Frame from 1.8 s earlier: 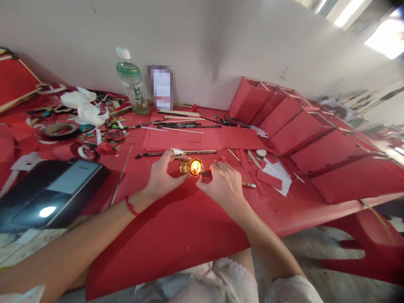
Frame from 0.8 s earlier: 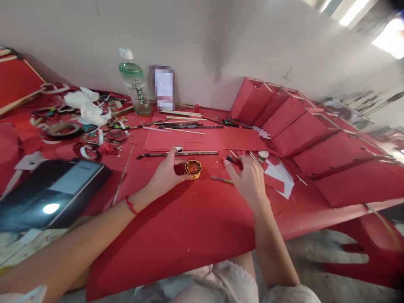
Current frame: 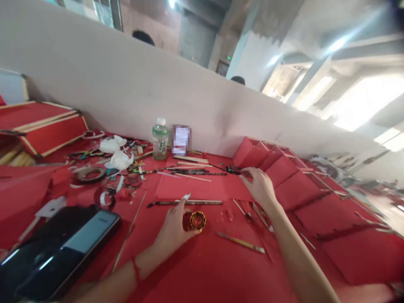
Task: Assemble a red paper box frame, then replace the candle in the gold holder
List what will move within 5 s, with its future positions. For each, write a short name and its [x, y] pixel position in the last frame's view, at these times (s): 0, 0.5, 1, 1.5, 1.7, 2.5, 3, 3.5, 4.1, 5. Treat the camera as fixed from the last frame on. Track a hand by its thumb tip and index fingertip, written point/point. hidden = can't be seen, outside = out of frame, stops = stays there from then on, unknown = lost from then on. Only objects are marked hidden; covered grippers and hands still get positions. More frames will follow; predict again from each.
red candle: hidden hidden [209, 154] [220, 202] [200, 218] stops
right hand: [240, 176]/[238, 173] [205, 153]/[208, 154] [206, 152]/[208, 152] [208, 206]/[213, 203] [201, 217]/[206, 213] [199, 220]/[204, 218] [199, 220]/[204, 218] [199, 221]/[204, 219] [199, 221]/[205, 220] [207, 216]/[210, 208]

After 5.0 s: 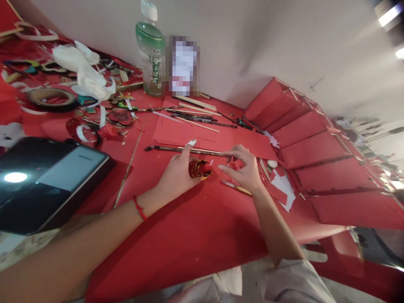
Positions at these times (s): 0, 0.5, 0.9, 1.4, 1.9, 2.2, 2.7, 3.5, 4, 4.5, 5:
red candle: [206, 167] [205, 167] [204, 167] [204, 168] [204, 168] [204, 167] [204, 167] [209, 170] [208, 173] [210, 173] [210, 157]
left hand: [203, 177]/[195, 142] [203, 177]/[196, 143] [204, 176]/[196, 143] [204, 177]/[197, 143] [205, 177]/[197, 144] [204, 177]/[197, 143] [204, 177]/[197, 145] [208, 175]/[200, 140] [208, 178]/[206, 147] [209, 179]/[207, 147] [207, 169]/[200, 143]
right hand: [216, 166]/[219, 158] [203, 169]/[208, 166] [204, 170]/[210, 169] [204, 170]/[211, 169] [204, 170]/[211, 169] [204, 171]/[211, 169] [202, 170]/[209, 167] [234, 167]/[233, 156] [208, 184]/[208, 172] [213, 179]/[212, 171] [237, 168]/[234, 156]

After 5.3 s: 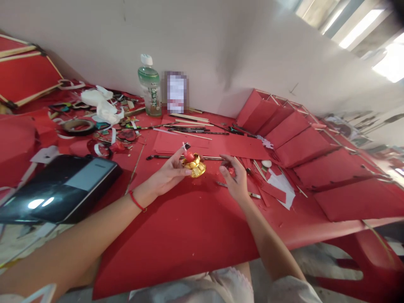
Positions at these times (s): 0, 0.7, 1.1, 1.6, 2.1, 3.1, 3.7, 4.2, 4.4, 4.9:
gold candle holder: [196, 167] [190, 167] [192, 168] [189, 172] [190, 179] [186, 172] [189, 172] [191, 179] stops
red candle: [189, 157] [197, 163] [198, 168] [199, 175] [198, 182] [186, 168] [195, 171] [198, 177] stops
left hand: [195, 171]/[194, 154] [198, 173]/[183, 147] [200, 172]/[188, 148] [199, 180]/[192, 166] [204, 189]/[202, 170] [204, 185]/[198, 166] [205, 182]/[196, 170] [198, 189]/[196, 181] stops
right hand: [221, 165]/[218, 156] [219, 166]/[217, 158] [220, 166]/[218, 158] [197, 180]/[202, 170] [202, 185]/[200, 180] [210, 179]/[212, 165] [202, 179]/[205, 167] [203, 175]/[201, 175] stops

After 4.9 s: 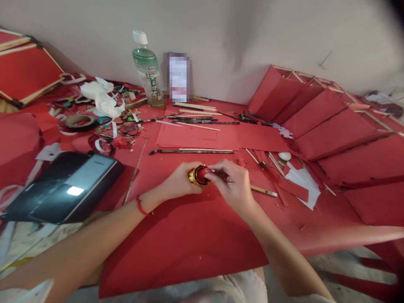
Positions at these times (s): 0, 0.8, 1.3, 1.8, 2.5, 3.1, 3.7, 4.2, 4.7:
gold candle holder: [196, 176] [198, 164] [194, 163] [190, 165] [194, 169] [195, 169] [195, 170] [193, 165] [201, 150]
red candle: [204, 174] [205, 157] [204, 156] [201, 156] [205, 159] [206, 159] [206, 160] [204, 156] [208, 140]
lighter: [264, 167] [264, 167] [274, 162] [237, 159] [229, 160] [229, 159] [229, 161] [262, 163] hidden
left hand: [202, 188]/[202, 180] [208, 172]/[206, 159] [203, 168]/[196, 160] [201, 168]/[189, 163] [202, 172]/[193, 165] [202, 172]/[193, 165] [202, 173]/[194, 166] [203, 168]/[193, 159] [211, 154]/[202, 148]
right hand: [206, 172]/[208, 173] [271, 150]/[269, 148] [272, 166]/[274, 167] [227, 158]/[235, 168] [225, 161]/[236, 173] [226, 160]/[237, 173] [224, 161]/[235, 174] [254, 163]/[258, 174] [275, 168]/[273, 160]

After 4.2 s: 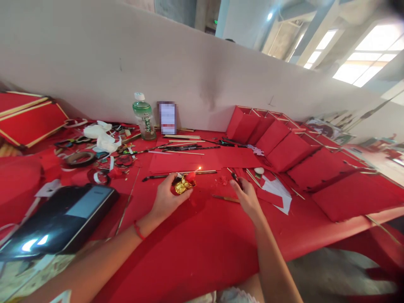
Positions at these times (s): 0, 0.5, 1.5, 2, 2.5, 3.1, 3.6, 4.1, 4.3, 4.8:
gold candle holder: [182, 186] [188, 173] [208, 154] [209, 135] stops
red candle: [191, 178] [193, 165] [207, 146] [208, 129] stops
lighter: [236, 178] hidden hidden hidden hidden [249, 186] stops
left hand: [191, 188]/[183, 182] [196, 175]/[189, 171] [213, 176]/[200, 174] [223, 197]/[222, 192] [222, 197]/[224, 190] [222, 196]/[223, 190] [238, 207]/[228, 205] unknown
right hand: [230, 179]/[237, 188] [251, 182]/[250, 176] [204, 151]/[208, 150] [205, 132]/[210, 130] [206, 128]/[208, 130] [222, 145]/[227, 141] [253, 194]/[250, 189] [240, 207]/[236, 199] [236, 193]/[232, 186] [223, 185]/[223, 177]

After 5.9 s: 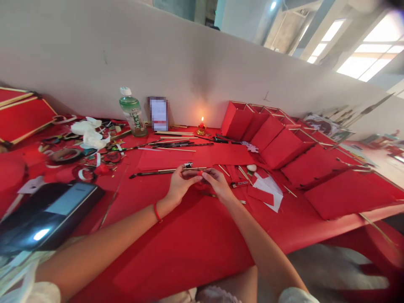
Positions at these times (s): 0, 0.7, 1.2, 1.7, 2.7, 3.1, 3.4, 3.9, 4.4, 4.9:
right hand: [202, 173]/[202, 173] [202, 173]/[203, 176] [217, 165]/[215, 170] [227, 161]/[226, 168] [219, 167]/[221, 168] [219, 165]/[220, 169] [218, 165]/[219, 168] [213, 169]/[216, 176] [211, 167]/[212, 172] [210, 180]/[206, 174]

